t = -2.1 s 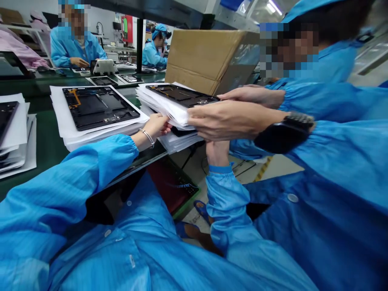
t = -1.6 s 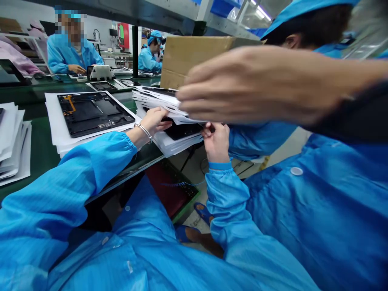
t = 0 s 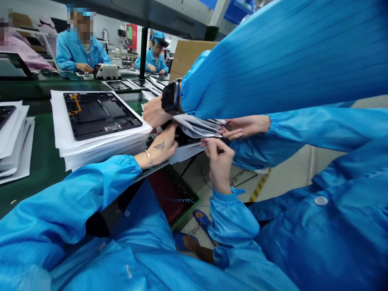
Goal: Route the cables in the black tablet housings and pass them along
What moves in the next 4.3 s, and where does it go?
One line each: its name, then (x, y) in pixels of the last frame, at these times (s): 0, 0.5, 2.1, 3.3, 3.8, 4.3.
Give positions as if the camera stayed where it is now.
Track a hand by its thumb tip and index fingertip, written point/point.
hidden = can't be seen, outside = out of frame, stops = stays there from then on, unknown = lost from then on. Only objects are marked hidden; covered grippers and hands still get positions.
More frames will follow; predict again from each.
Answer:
black tweezers: hidden hidden hidden (111, 164) (113, 164) (128, 111)
left hand: (173, 142)/(182, 124) (171, 145)/(183, 127) (141, 178)/(158, 169) (60, 140)/(79, 135) (55, 143)/(78, 138) (74, 151)/(78, 143)
right hand: (210, 138)/(201, 141) (186, 135)/(180, 132) unknown

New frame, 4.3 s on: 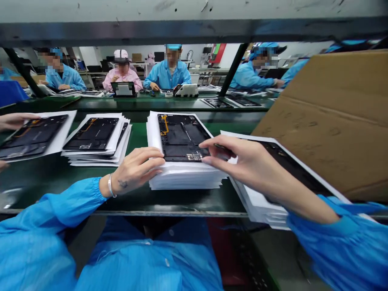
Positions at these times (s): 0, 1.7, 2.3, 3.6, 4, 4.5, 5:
black tweezers: (223, 150) (250, 174) (193, 140) hidden hidden hidden hidden
left hand: (159, 169)/(164, 164) (171, 127)/(170, 125) (162, 126)/(166, 122) (175, 137)/(180, 136) stops
right hand: (201, 157)/(200, 150) (243, 157)/(234, 146) (192, 140)/(186, 136) (191, 129)/(182, 131) stops

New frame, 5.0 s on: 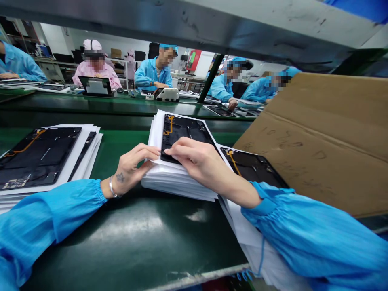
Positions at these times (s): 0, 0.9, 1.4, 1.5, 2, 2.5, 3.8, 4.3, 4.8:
black tablet housing on white sheet: (188, 133) (188, 133) (188, 133) (188, 133) (188, 133) (188, 133) (186, 136) (191, 129) (197, 121)
left hand: (156, 160)/(158, 162) (155, 160)/(157, 163) (157, 161)/(158, 162) (157, 161)/(158, 162) (155, 162)/(158, 164) (155, 161)/(157, 161) (158, 152)/(160, 152) (150, 121)/(149, 119) (153, 151)/(158, 151)
right hand: (175, 154)/(165, 156) (174, 150)/(165, 153) (175, 152)/(164, 152) (175, 152)/(164, 153) (179, 161)/(164, 161) (181, 141)/(169, 139) (182, 142)/(169, 139) (187, 141)/(184, 141) (194, 132)/(196, 132)

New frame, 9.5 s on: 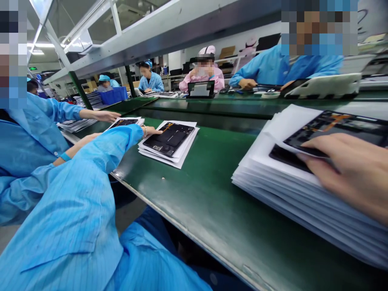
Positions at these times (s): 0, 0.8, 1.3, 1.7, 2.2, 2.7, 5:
black tablet housing on white sheet: hidden hidden (372, 127) outside outside outside (335, 161)
black tablet housing on white sheet: (169, 138) (149, 133) (121, 129) stops
black tablet housing on white sheet: (303, 162) (303, 162) (303, 162) (303, 162) (303, 162) (323, 143) (154, 140)
left hand: (162, 130)/(159, 131) (149, 126)/(147, 126) (231, 130)/(229, 136) (270, 135)/(258, 141) (282, 135)/(261, 143) (316, 113)/(297, 120) (230, 143)/(235, 141)

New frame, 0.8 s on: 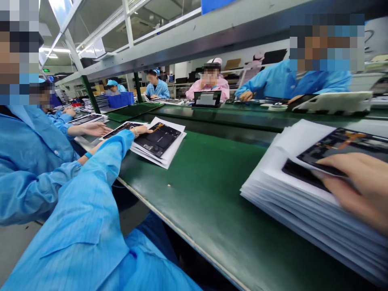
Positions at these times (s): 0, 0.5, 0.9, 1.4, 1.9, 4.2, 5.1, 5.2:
black tablet housing on white sheet: hidden outside outside outside outside (358, 183) (350, 181) (347, 172)
black tablet housing on white sheet: (158, 138) (131, 133) stops
black tablet housing on white sheet: (315, 175) (315, 175) (315, 175) (315, 175) (341, 162) (163, 146) stops
black tweezers: hidden hidden hidden hidden hidden hidden (294, 209) (301, 200)
left hand: (157, 131)/(155, 131) (243, 141)/(240, 148) (284, 150)/(271, 155) (298, 151)/(275, 157) (336, 132)/(315, 138) (242, 155)/(247, 154) (236, 153)/(248, 146) (235, 153)/(248, 147)

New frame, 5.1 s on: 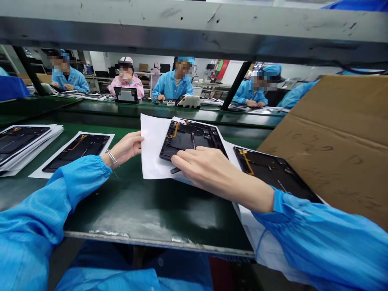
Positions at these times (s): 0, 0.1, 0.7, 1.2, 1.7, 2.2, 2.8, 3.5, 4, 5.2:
black tablet housing on white sheet: (194, 143) (192, 139) (173, 148) (161, 138) (127, 145) (126, 158) stops
black tweezers: (177, 170) (178, 163) (195, 146) (214, 128) (216, 127) (193, 163) (196, 160) (228, 114) (237, 109) (220, 127)
left hand: (147, 141)/(154, 133) (147, 141)/(153, 134) (151, 134)/(155, 134) (147, 127)/(149, 110) (116, 136)/(122, 130) (130, 166)/(134, 159) (134, 177)/(138, 169) (154, 154)/(160, 148) (208, 157)/(217, 155) (165, 139)/(174, 141)
right hand: (184, 161)/(180, 166) (185, 155)/(182, 161) (167, 174)/(166, 176) (200, 121)/(196, 129) (202, 124)/(192, 128) (180, 159)/(167, 151) (184, 159)/(169, 146) (220, 104)/(208, 108) (227, 102)/(210, 114) (211, 117)/(192, 135)

